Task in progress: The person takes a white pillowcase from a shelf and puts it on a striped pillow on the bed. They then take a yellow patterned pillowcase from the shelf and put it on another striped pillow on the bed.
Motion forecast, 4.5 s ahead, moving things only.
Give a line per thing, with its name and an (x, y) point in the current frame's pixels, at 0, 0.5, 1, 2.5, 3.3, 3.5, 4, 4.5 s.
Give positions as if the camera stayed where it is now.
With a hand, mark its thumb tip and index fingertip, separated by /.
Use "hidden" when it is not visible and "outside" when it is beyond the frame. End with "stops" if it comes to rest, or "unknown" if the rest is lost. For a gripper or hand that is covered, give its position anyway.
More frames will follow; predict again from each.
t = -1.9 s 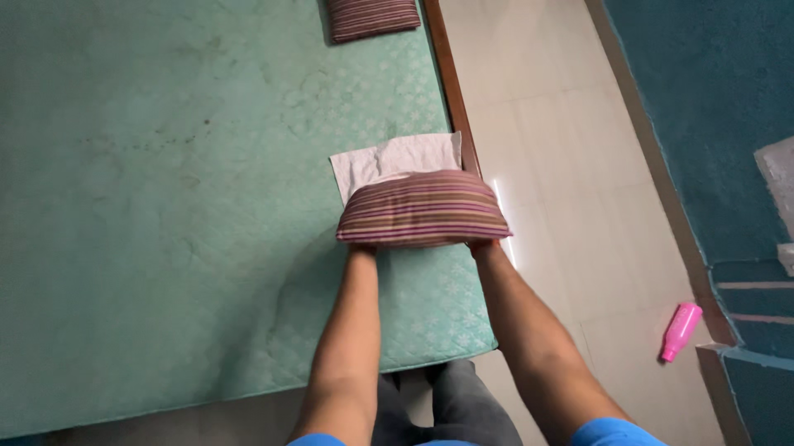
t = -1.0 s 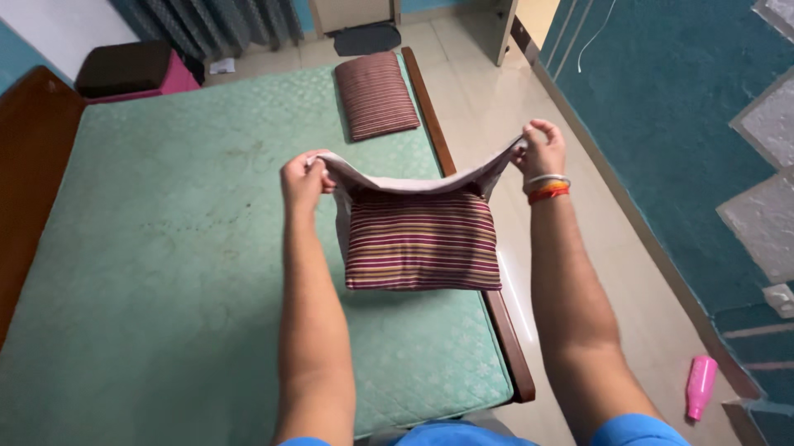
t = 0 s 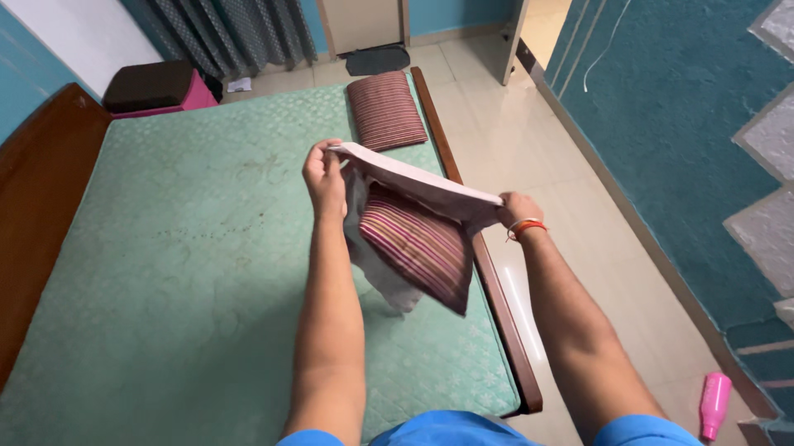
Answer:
maroon striped pillow: (418, 245) (425, 247) (440, 258) (447, 278) (435, 249) (425, 251) (416, 253) (421, 241)
white pillowcase: (412, 188) (421, 184) (450, 194) (437, 217) (423, 275) (419, 274) (405, 277) (411, 282)
left hand: (334, 147)/(340, 143) (337, 164)/(342, 160) (371, 196)/(371, 192) (351, 220)/(363, 218) (365, 190)/(351, 192) (354, 189)/(343, 198) (335, 193)/(320, 194) (349, 213)/(346, 202)
right hand: (496, 214)/(496, 209) (492, 159)/(488, 171) (530, 164)/(516, 168) (525, 203)/(506, 200) (482, 223)/(487, 214) (494, 214)/(492, 214) (487, 243)/(479, 233) (483, 228)/(472, 222)

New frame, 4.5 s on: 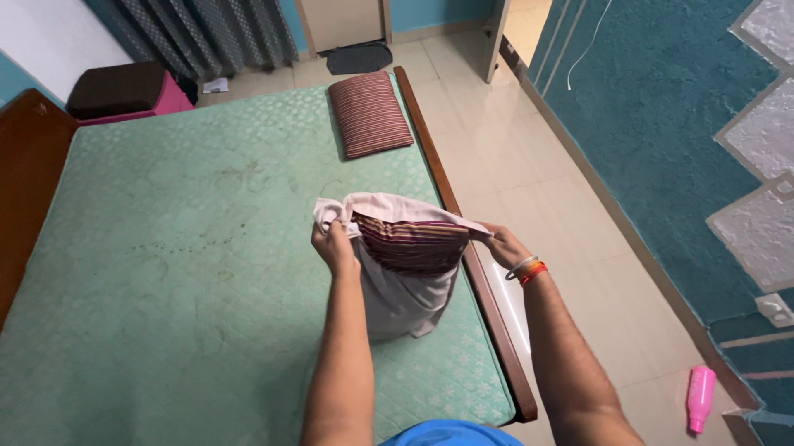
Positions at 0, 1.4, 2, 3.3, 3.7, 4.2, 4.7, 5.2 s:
maroon striped pillow: (412, 245) (412, 255) (423, 266) (429, 260) (432, 266) (441, 278) (440, 284) (447, 274)
white pillowcase: (403, 287) (412, 280) (418, 290) (427, 287) (425, 284) (430, 287) (426, 292) (428, 285)
left hand: (337, 219)/(334, 208) (327, 219)/(321, 245) (317, 232)/(325, 236) (381, 270)/(364, 231) (387, 257)/(340, 232) (402, 282)/(397, 267) (370, 288)/(377, 275) (366, 274)/(370, 265)
right hand: (474, 231)/(462, 225) (506, 203)/(508, 196) (473, 272)/(487, 218) (473, 272)/(480, 249) (489, 274)/(479, 269) (479, 276)/(478, 270) (482, 277)/(481, 269) (483, 282)/(481, 266)

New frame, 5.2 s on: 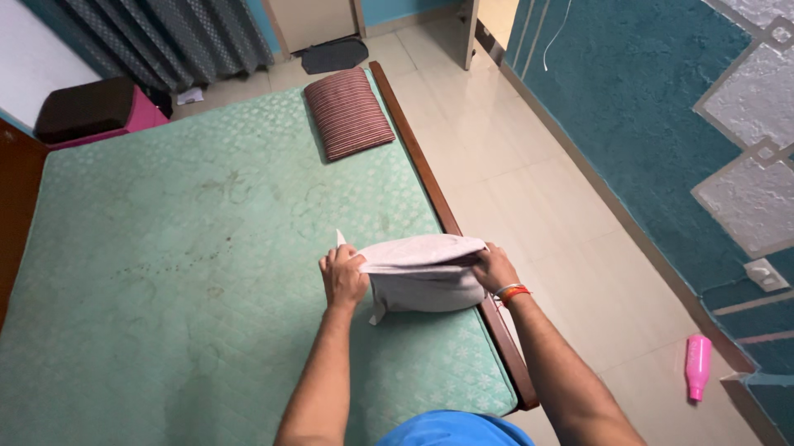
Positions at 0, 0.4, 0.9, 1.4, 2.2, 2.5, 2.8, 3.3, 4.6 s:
maroon striped pillow: (440, 264) (452, 277) (442, 256) (430, 235) (463, 418) (469, 443) outside hidden hidden
white pillowcase: (422, 276) (421, 284) (415, 276) (399, 273) (414, 360) (414, 372) (417, 391) (425, 406) (416, 340)
left hand: (358, 273)/(362, 262) (376, 285)/(366, 274) (340, 260)/(346, 249) (323, 249)/(326, 237) (394, 398)/(395, 400) (392, 417)/(388, 423) (400, 437)/outside (388, 406)/(371, 413) (361, 333)/(348, 307)
right hand: (476, 268)/(473, 252) (479, 278)/(480, 269) (481, 241)/(482, 236) (468, 220)/(466, 215) (473, 382)/(463, 375) (466, 396)/(464, 389) (460, 411)/(478, 407) (440, 388)/(452, 381) (470, 342)/(454, 312)

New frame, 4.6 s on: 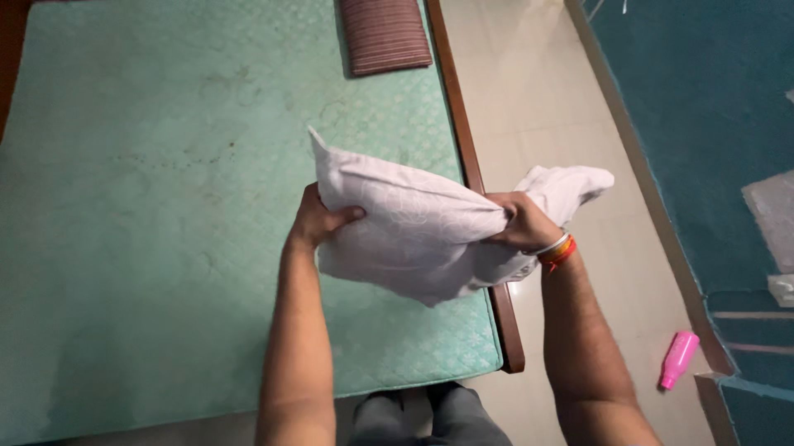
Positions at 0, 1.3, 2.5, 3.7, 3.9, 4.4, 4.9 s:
white pillowcase: (422, 230) (445, 139) (472, 195) (471, 143) (474, 155) (460, 203) (443, 256)
left hand: (365, 213)/(356, 187) (371, 136)/(343, 97) (444, 211)/(410, 157) (383, 209)/(392, 181) (424, 204)/(407, 179) (401, 201)/(397, 185) (394, 243)/(385, 241)
right hand: (479, 240)/(468, 207) (554, 114)/(586, 77) (531, 180)/(545, 140) (554, 202)/(567, 146) (565, 181)/(565, 147) (525, 213)/(536, 180) (489, 239)/(493, 218)

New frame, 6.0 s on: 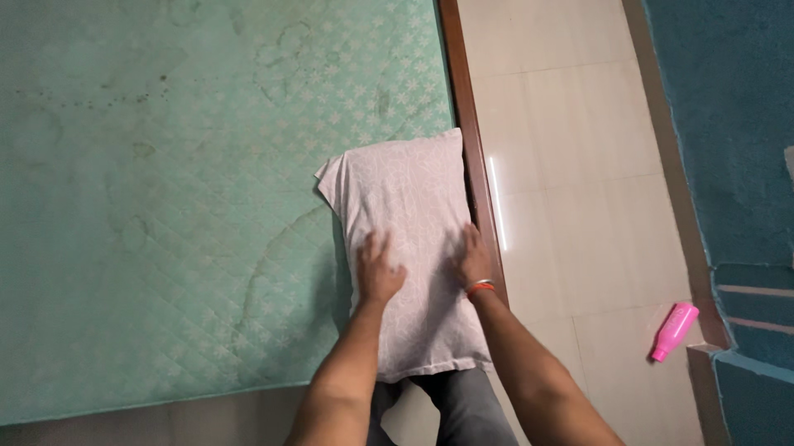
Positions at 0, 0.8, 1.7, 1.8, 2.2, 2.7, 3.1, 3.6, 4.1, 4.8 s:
left hand: (400, 267)/(386, 233) (371, 249)/(376, 239) (381, 278)/(412, 239) (417, 301)/(449, 259) (575, 426)/(608, 376) outside outside outside outside outside
right hand: (457, 257)/(466, 229) (440, 260)/(451, 237) (546, 341)/(567, 301) (566, 374)/(589, 329) outside outside outside outside outside outside

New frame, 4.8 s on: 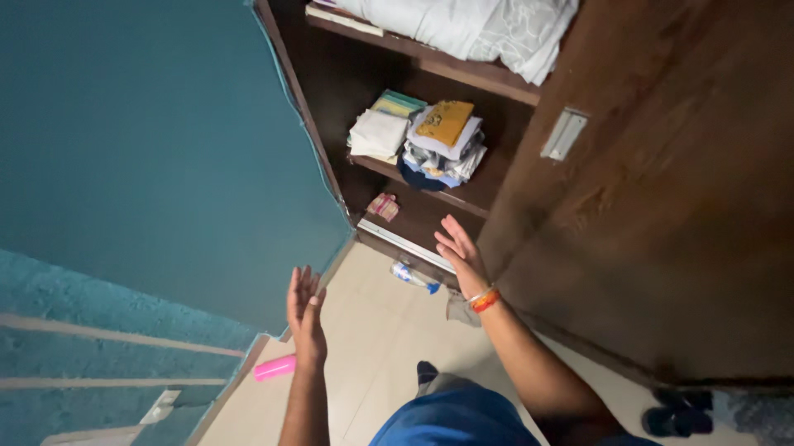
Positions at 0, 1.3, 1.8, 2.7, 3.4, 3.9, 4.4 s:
yellow patterned pillowcase: (444, 121) (444, 121) (444, 121) (446, 159) (432, 259) (465, 299) (489, 346)
left hand: (315, 297)/(296, 270) (378, 196)/(380, 176) (419, 186)/(424, 169) (436, 174)/(445, 159) (407, 216)/(437, 213) (468, 254)/(497, 254) (527, 311)/(548, 309)
right hand: (441, 249)/(448, 219) (455, 217)/(472, 204) (457, 205)/(473, 194) (426, 180)/(441, 157) (436, 258)/(467, 249) (476, 298)/(480, 294) (543, 327)/(543, 326)

